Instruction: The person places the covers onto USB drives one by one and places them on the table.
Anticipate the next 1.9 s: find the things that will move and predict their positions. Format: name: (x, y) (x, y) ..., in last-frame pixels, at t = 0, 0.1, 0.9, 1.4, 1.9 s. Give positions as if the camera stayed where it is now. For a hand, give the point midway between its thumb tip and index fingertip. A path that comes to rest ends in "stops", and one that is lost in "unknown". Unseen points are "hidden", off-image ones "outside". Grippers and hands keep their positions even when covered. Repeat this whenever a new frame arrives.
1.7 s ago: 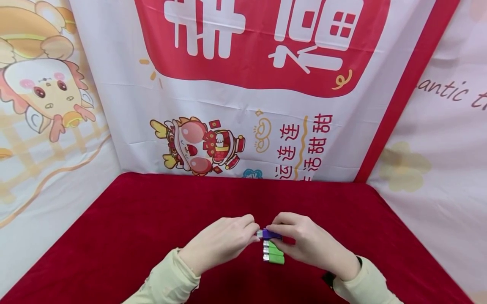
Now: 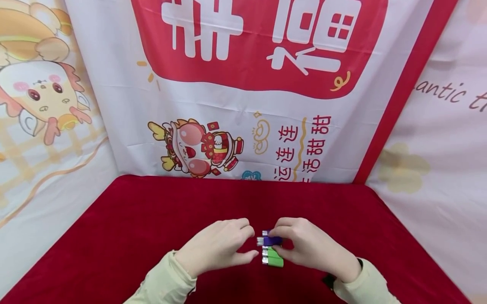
purple USB drive: (271, 241) (275, 242) (273, 263) (272, 268) (272, 269)
clear plastic USB cap: (259, 241) (264, 242) (264, 264) (264, 268) (265, 268)
right hand: (267, 247) (269, 245) (274, 263) (274, 268) (273, 262)

